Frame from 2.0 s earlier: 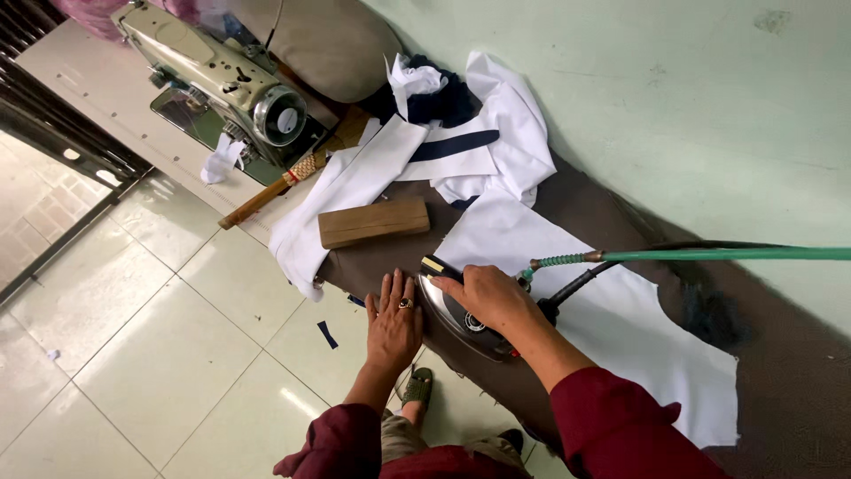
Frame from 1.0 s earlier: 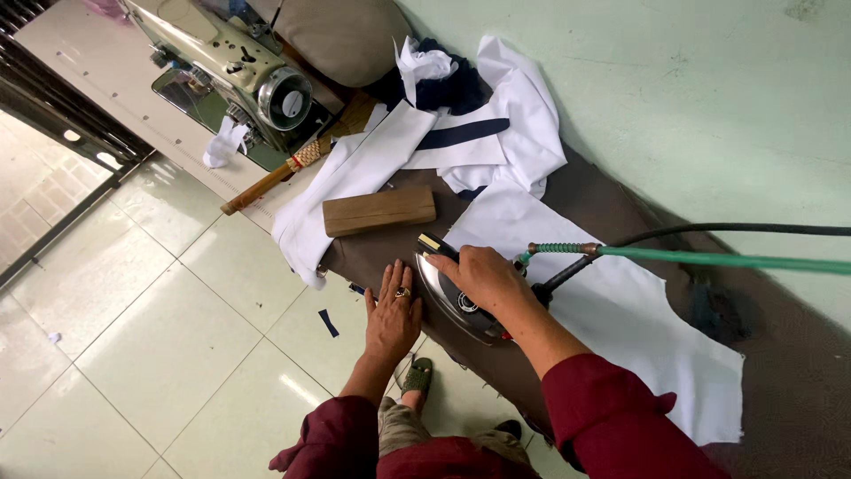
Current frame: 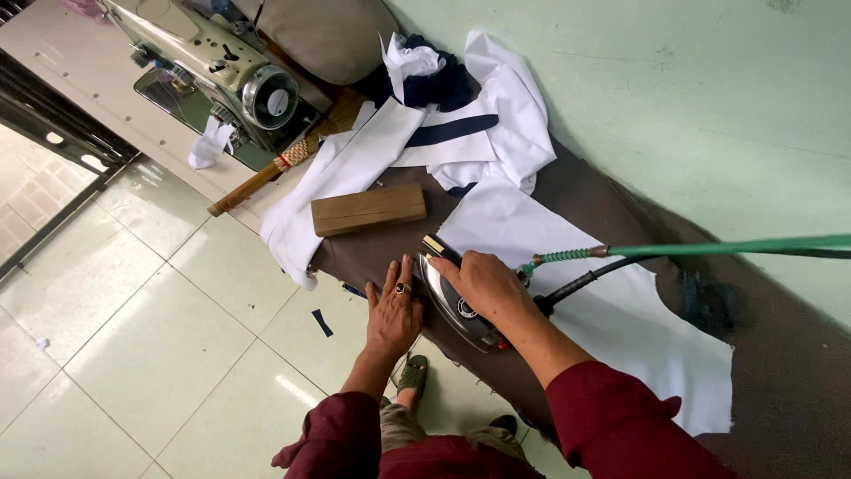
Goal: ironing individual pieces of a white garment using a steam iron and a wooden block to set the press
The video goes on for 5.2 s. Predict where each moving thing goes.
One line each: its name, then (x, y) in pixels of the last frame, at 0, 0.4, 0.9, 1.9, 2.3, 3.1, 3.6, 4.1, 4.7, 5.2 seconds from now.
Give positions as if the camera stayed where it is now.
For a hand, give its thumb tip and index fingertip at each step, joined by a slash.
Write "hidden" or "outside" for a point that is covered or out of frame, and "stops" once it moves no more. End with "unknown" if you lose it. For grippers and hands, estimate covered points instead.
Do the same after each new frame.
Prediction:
steam iron: (464, 297) (454, 289) (467, 304) (493, 321) (514, 330) (461, 294) (478, 300) (526, 320) (565, 336) (577, 343)
wooden block: (368, 209) (368, 209) (368, 209) (368, 209) (368, 209) (369, 209) (381, 222) (421, 263) (449, 279) (465, 289)
left hand: (415, 305)/(409, 259) (408, 311)/(401, 264) (442, 233)/(447, 215) (436, 229)/(437, 217) (431, 291)/(425, 255) (383, 241)/(390, 201) (388, 237)/(392, 218) (423, 281)/(437, 269) (448, 307)/(465, 283) (460, 318)/(490, 287)
right hand: (440, 256)/(466, 281) (427, 248)/(454, 271) (424, 255)/(447, 270) (467, 281)/(491, 303) (491, 288)/(518, 318) (428, 259)/(458, 284) (450, 270)/(481, 298) (507, 282)/(526, 318) (563, 291)/(568, 327) (571, 298)/(577, 337)

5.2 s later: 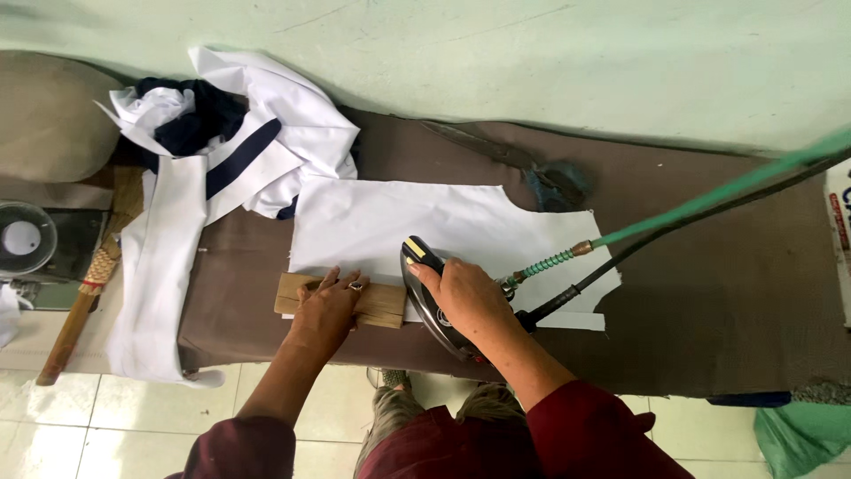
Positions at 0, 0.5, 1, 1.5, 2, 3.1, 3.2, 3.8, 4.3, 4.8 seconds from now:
steam iron: (447, 298) (478, 298) (517, 303) (557, 310) (583, 316) (651, 321) (658, 322) (699, 239) (709, 253) (708, 255)
wooden block: (340, 301) (374, 299) (417, 300) (456, 302) (490, 306) (556, 313) (563, 315) (583, 315) (587, 317) (430, 314)
left hand: (351, 330)/(364, 283) (382, 328)/(398, 281) (420, 327)/(437, 282) (457, 331)/(475, 285) (488, 332)/(507, 289) (551, 333)/(565, 293) (558, 335)/(573, 294) (597, 337)/(594, 291) (598, 335)/(598, 291) (425, 330)/(451, 286)
right hand: (417, 263)/(447, 290) (457, 257)/(480, 289) (508, 262)/(527, 297) (561, 267)/(576, 302) (585, 279)/(606, 311) (652, 298)/(671, 312) (664, 300)/(682, 316) (730, 263)/(742, 257) (720, 288)/(731, 280) (689, 322)/(704, 320)

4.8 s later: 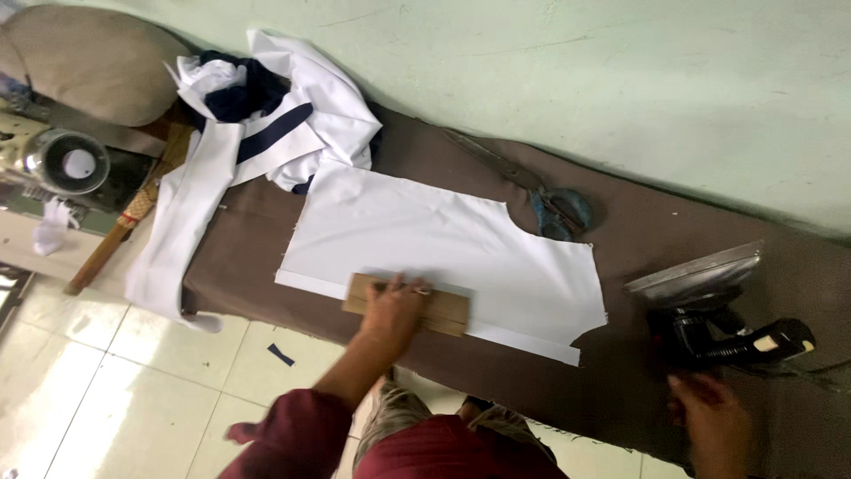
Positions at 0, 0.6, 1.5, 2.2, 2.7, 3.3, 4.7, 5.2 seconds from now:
wooden block: (406, 305) (277, 274) (237, 257) stops
white shirt front panel with folded edge: (441, 259) (449, 253) (402, 214) (147, 237) (176, 219) stops
white shirt back panel with yoke: (335, 101) (335, 101) (335, 101) (335, 101) (335, 101) (333, 112) (441, 284) (429, 294)
left hand: (398, 319)/(434, 284) (290, 291)/(290, 248) (260, 301)/(264, 285) (128, 366)/(134, 355) (173, 298)/(151, 280) (317, 318)/(320, 317) (389, 311)/(392, 328) (369, 265)/(356, 285)
right hand: (670, 376)/(689, 379) (561, 349)/(575, 355) (399, 146)/(418, 129) (211, 142)/(219, 149) (242, 175)/(244, 171) (351, 126)/(359, 131) (547, 361)/(547, 381) (391, 352)/(433, 294)

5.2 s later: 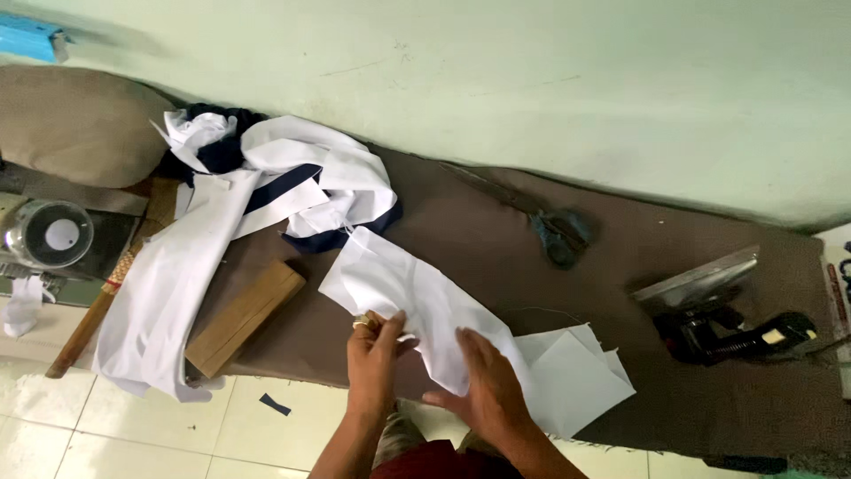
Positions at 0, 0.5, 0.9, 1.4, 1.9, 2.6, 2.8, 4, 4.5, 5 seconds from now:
steam iron: (711, 313) (711, 313) (711, 313) (711, 313) (711, 313) (711, 313) (711, 313) (469, 356) (429, 329) (419, 324)
white shirt back panel with yoke: (459, 333) (395, 364) (461, 355) (473, 399) (475, 340) stops
left hand: (401, 312)/(390, 335) (428, 304)/(427, 313) (374, 326)/(340, 331) (368, 376)/(365, 361) (382, 294)/(369, 291) (405, 366)/(440, 320) (452, 354)/(444, 314) (398, 349)/(379, 318) (396, 353)/(367, 325) (394, 355)/(363, 327)
right hand: (426, 397)/(460, 332) (461, 410)/(459, 387) (549, 346)/(544, 352) (600, 394)/(621, 417) (574, 314)/(577, 324) (483, 371)/(494, 337) (475, 368)/(489, 329) (443, 352)/(481, 354) (397, 327)/(438, 322) (384, 319)/(424, 315)

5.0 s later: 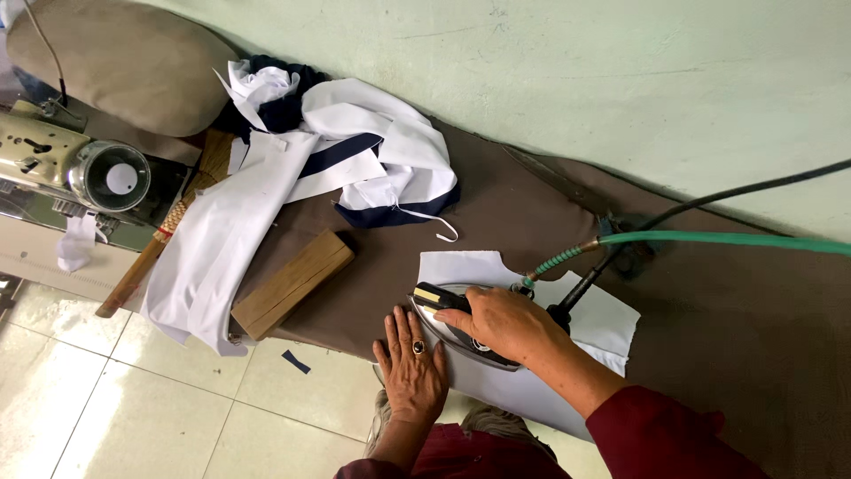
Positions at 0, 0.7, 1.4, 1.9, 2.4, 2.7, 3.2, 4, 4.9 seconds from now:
steam iron: (476, 323) (474, 324) (486, 326) (486, 326) (488, 331) (479, 328) (455, 312) (462, 317) (485, 323)
thin white fabric string: (436, 220) (436, 220) (410, 180) (344, 151) stops
left hand: (438, 345)/(410, 313) (405, 336)/(401, 309) (424, 199)/(423, 200) (415, 323)/(415, 298) (431, 331)/(415, 293) (422, 341)/(403, 299) (428, 347)/(404, 316) (428, 347)/(403, 315) (433, 336)/(419, 298)
right hand: (441, 314)/(479, 312) (438, 315)/(480, 314) (457, 307)/(488, 323) (451, 308)/(489, 324) (453, 313)/(491, 326) (442, 307)/(478, 320) (417, 295)/(455, 305) (419, 294)/(456, 311) (453, 295)/(486, 309)

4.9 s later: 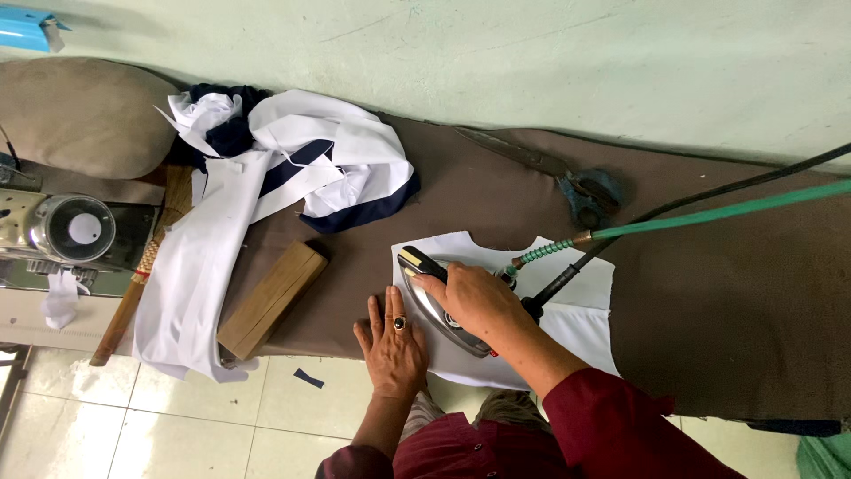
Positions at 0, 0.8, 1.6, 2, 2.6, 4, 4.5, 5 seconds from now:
steam iron: (449, 299) (461, 305) (481, 312) (455, 305) (475, 307) (528, 315) (543, 313) (546, 312)
wooden block: (271, 299) (271, 299) (271, 299) (271, 299) (361, 300) (421, 297) (440, 297) (442, 297)
left hand: (413, 324)/(394, 289) (414, 322)/(397, 293) (411, 322)/(396, 294) (327, 315)/(315, 283) (373, 324)/(381, 293) (433, 326)/(440, 277) (450, 327)/(456, 278) (454, 327)/(458, 278)
right hand: (417, 279)/(456, 287) (427, 287)/(467, 299) (446, 316)/(485, 306) (415, 308)/(457, 299) (447, 280)/(482, 300) (514, 283)/(538, 306) (533, 283)/(557, 303) (535, 283)/(559, 303)

